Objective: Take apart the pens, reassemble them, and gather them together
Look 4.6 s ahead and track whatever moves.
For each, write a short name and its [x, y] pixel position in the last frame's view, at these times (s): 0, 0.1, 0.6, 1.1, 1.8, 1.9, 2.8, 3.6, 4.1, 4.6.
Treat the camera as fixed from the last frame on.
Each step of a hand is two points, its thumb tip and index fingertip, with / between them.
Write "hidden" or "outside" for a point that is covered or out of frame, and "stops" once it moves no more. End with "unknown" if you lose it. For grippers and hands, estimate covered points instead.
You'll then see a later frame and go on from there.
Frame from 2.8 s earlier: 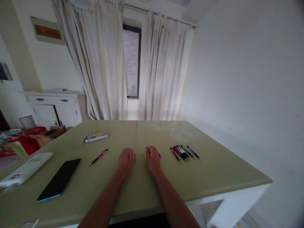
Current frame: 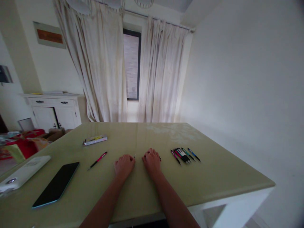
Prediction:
thin pen refill: [134, 157] [135, 158] [131, 150] [128, 152] [129, 151] [130, 151] [131, 151] [136, 153] [146, 145] [157, 141]
left hand: [133, 158]/[132, 161] [133, 159]/[132, 162] [132, 151]/[132, 149] [129, 149]/[127, 150] [131, 151]/[127, 149] [130, 151]/[127, 149] [132, 151]/[128, 150] [137, 154]/[134, 153] [140, 155]/[137, 151] [149, 161]/[152, 159]
right hand: [144, 156]/[144, 157] [145, 156]/[144, 158] [141, 155]/[139, 155] [140, 155]/[138, 155] [140, 157]/[138, 156] [140, 157]/[138, 156] [139, 156]/[137, 156] [139, 156]/[138, 157] [149, 149]/[147, 148] [156, 147]/[154, 145]

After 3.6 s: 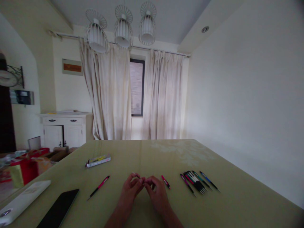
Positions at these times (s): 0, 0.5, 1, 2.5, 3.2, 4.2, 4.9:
thin pen refill: [142, 180] [152, 168] [163, 164] [158, 170] [155, 179] hidden hidden
black pen grip barrel: [153, 186] [153, 186] [159, 186] [151, 179] [150, 183] [149, 183] [139, 183]
left hand: [142, 179]/[139, 178] [146, 180]/[143, 176] [156, 188]/[160, 185] [151, 181]/[152, 176] [152, 182]/[153, 178] [152, 180]/[154, 178] [137, 183]/[141, 181]
right hand: [145, 182]/[143, 184] [155, 173]/[153, 172] [163, 170]/[161, 168] [155, 174]/[155, 174] [154, 174]/[151, 177] [154, 173]/[150, 178] [162, 180]/[162, 181]

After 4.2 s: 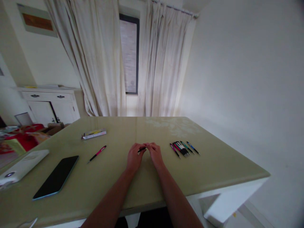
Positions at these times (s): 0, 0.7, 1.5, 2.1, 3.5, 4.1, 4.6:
black pen grip barrel: [142, 149] [132, 149] [132, 151] [132, 153] [133, 152] [132, 151] [135, 150]
pink pen upper barrel: hidden [154, 147] [142, 149] [142, 149] [144, 149] stops
left hand: [145, 148]/[147, 147] [131, 150]/[135, 149] [135, 151]/[136, 152] [137, 152]/[139, 150] [136, 149]/[139, 149] [136, 150]/[138, 150] [136, 149]/[135, 148]
right hand: [147, 143]/[144, 146] [154, 148]/[154, 149] [142, 148]/[140, 148] [142, 148]/[140, 148] [140, 149]/[141, 149] [141, 149]/[141, 150] [142, 147]/[142, 148]

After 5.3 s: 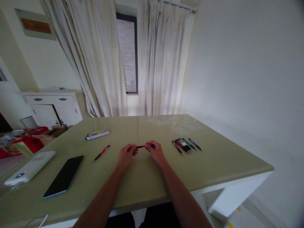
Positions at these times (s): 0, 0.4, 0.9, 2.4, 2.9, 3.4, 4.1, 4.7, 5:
black pen grip barrel: [139, 147] [140, 146] [139, 146] [140, 147] [139, 147] [159, 142] [183, 145] [204, 148] [204, 148]
pink pen upper barrel: [148, 146] [149, 145] [148, 146] [149, 146] [149, 146] [163, 133] [197, 141] stops
pink and black pen: [102, 153] [102, 153] [102, 153] [102, 153] [102, 153] [102, 153] [119, 146] [143, 145] [149, 144]
left hand: [137, 145]/[137, 146] [138, 146]/[137, 146] [138, 145]/[137, 146] [138, 146]/[140, 147] [138, 146]/[140, 147] [136, 144]/[138, 144] [121, 144]/[123, 143] [143, 146]/[142, 145] [145, 147]/[144, 146]
right hand: [146, 144]/[146, 145] [146, 144]/[146, 145] [146, 144]/[146, 145] [145, 144]/[146, 145] [146, 143]/[146, 146] [162, 134]/[160, 132] [198, 138]/[196, 137] [146, 141]/[144, 145] [156, 137]/[155, 141]

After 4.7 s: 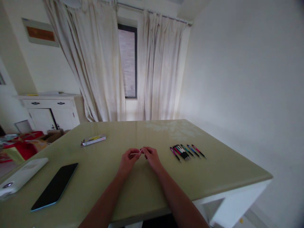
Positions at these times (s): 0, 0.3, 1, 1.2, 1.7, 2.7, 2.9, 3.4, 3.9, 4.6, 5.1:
pink and black pen: [140, 153] [146, 151] [148, 151] [148, 150] [147, 149] [149, 151] [148, 152] stops
left hand: [140, 153]/[139, 152] [142, 155]/[142, 153] [141, 154]/[141, 154] [141, 154]/[142, 156] [141, 153]/[142, 156] [143, 156]/[144, 159] [142, 156]/[140, 163] [140, 152]/[139, 163] [138, 150]/[138, 163] [139, 151]/[139, 153] [140, 153]/[139, 152]
right hand: [143, 148]/[141, 152] [154, 143]/[152, 147] [146, 148]/[145, 152] [146, 148]/[145, 151] [148, 146]/[145, 150] [149, 146]/[147, 151] [148, 147]/[147, 152] [147, 147]/[144, 152] [147, 147]/[145, 151] [148, 146]/[146, 149] [148, 147]/[147, 149]

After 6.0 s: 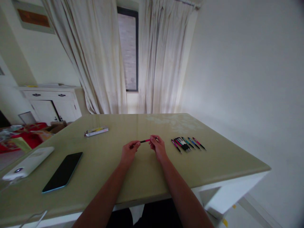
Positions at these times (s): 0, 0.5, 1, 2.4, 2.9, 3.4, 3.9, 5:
left hand: [141, 142]/[140, 143] [141, 144]/[141, 143] [141, 142]/[140, 142] [140, 142]/[139, 142] [143, 145]/[142, 143] [144, 146]/[144, 146] [142, 144]/[143, 149] [144, 146]/[143, 149]

